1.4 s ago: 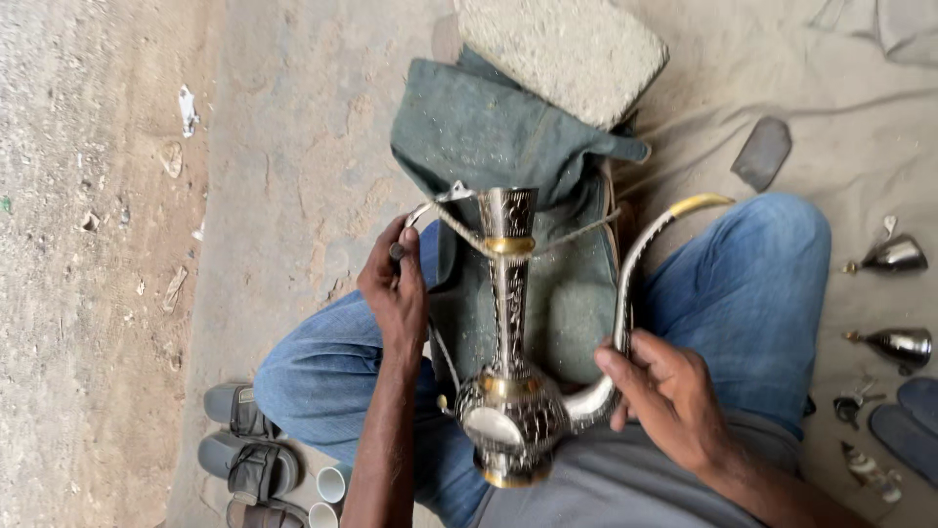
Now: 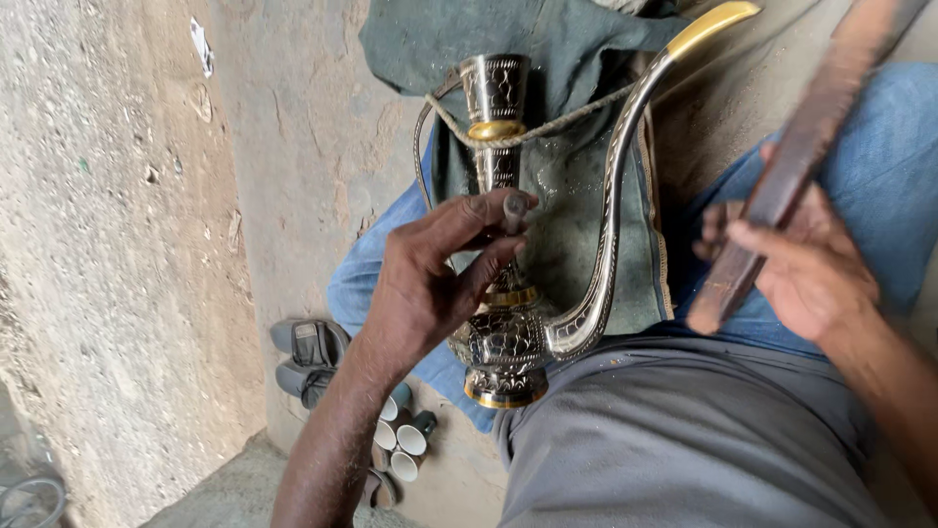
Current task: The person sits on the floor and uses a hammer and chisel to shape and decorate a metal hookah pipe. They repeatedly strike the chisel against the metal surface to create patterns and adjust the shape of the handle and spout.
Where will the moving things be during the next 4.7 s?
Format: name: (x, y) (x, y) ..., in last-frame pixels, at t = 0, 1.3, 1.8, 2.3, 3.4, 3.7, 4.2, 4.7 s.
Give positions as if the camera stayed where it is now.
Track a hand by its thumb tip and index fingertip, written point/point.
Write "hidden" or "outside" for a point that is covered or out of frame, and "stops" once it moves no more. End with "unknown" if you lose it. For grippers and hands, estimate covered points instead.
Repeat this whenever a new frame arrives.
small steel chisel: (511, 214) (528, 211) (512, 213) (506, 210) (498, 213) (499, 207) (466, 220) (528, 209)
wooden mallet stick: (791, 164) (687, 223) (697, 233) (686, 218) (684, 204) (682, 194) (738, 113) outside
left hand: (517, 249)/(519, 198) (524, 254)/(522, 193) (521, 245)/(518, 183) (519, 245)/(512, 180) (516, 235)/(496, 178) (514, 233)/(492, 174) (496, 228)/(466, 187) (526, 257)/(529, 210)
right hand: (736, 214)/(749, 153) (765, 310)/(746, 199) (779, 297)/(743, 184) (780, 274)/(750, 168) (779, 245)/(734, 127) (803, 242)/(749, 130) (804, 235)/(818, 162) (856, 332)/(871, 288)

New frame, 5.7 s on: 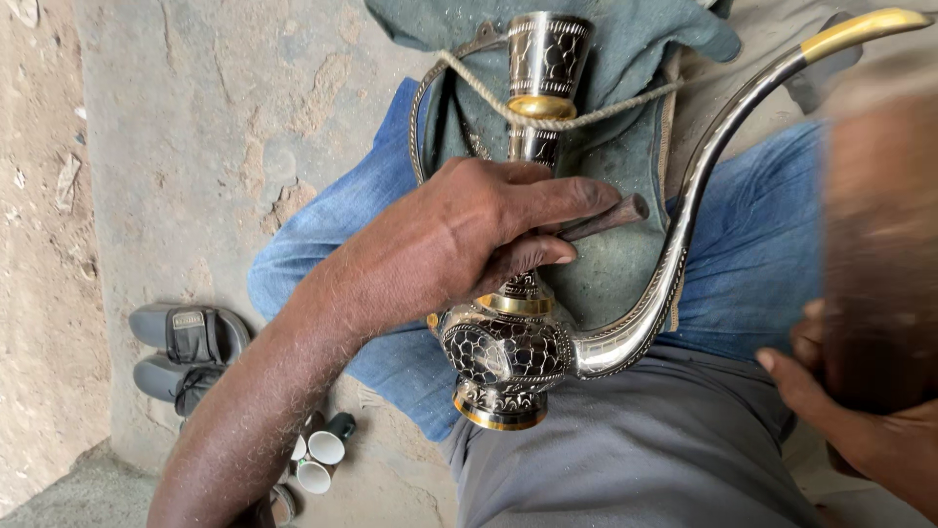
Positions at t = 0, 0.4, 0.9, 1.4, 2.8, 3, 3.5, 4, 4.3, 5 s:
engraved metal hookah vessel with curved spout: (520, 279) (524, 276) (518, 265) (525, 270) (525, 262) (528, 261) (532, 256) (528, 257) (529, 260) (538, 255)
small steel chisel: (598, 221) (603, 220) (574, 190) (581, 183) (598, 192) (601, 190) (607, 191) (599, 194) (551, 181) (579, 186)
wooden mallet stick: (882, 242) (801, 269) (897, 347) (923, 146) (869, 179) (881, 181) outside outside outside outside
left hand: (578, 259)/(627, 194) (577, 256)/(627, 190) (557, 238)/(580, 166) (575, 228)/(587, 155) (580, 236)/(612, 151) (582, 237)/(613, 154) (586, 235)/(624, 153) (580, 232)/(618, 156) (549, 237)/(553, 159) (567, 242)/(578, 159)
right hand: (766, 374)/(806, 340) (784, 373)/(810, 346) (815, 332)/(852, 345) (871, 284)/(893, 271) (910, 263)/(912, 219) (907, 260)/(910, 234) outside outside outside outside

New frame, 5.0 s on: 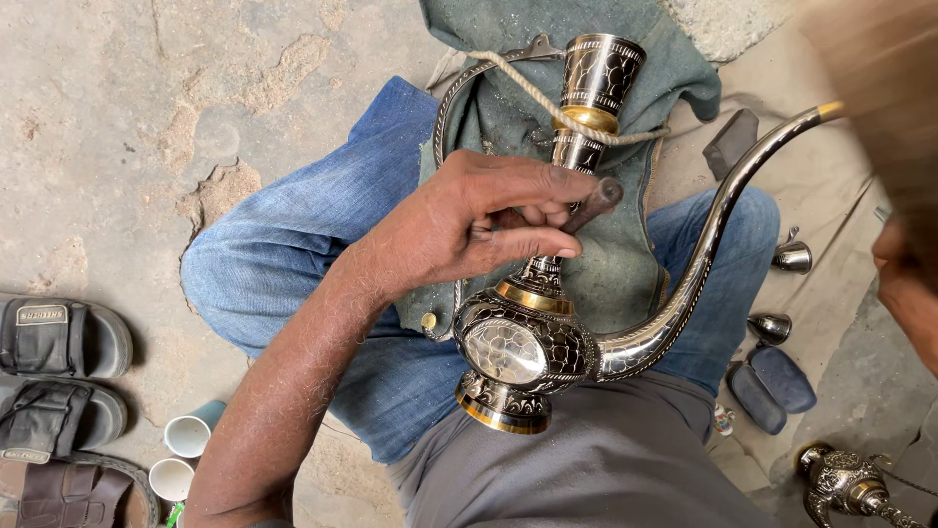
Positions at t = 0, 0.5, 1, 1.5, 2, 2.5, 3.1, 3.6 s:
engraved metal hookah vessel with curved spout: (542, 267) (543, 266) (539, 266) (531, 281) (514, 288) stops
small steel chisel: (589, 208) (594, 205) (527, 170) (536, 219) (520, 215) (511, 216) stops
wooden mallet stick: (887, 110) (822, 164) (805, 320) (727, 246) (647, 223) (700, 193) (672, 196) (660, 189)
left hand: (571, 258)/(592, 185) (572, 256)/(599, 187) (543, 235)/(547, 164) (535, 255)/(542, 208) (514, 250)/(529, 193) (509, 242)/(515, 194) stops
right hand: (850, 262)/(877, 258) (849, 268)/(879, 258) (801, 275)/(826, 260) (668, 351)/(685, 341) (687, 315)/(703, 264) (690, 301)/(719, 257) (700, 297)/(730, 255) (696, 312)/(720, 271)

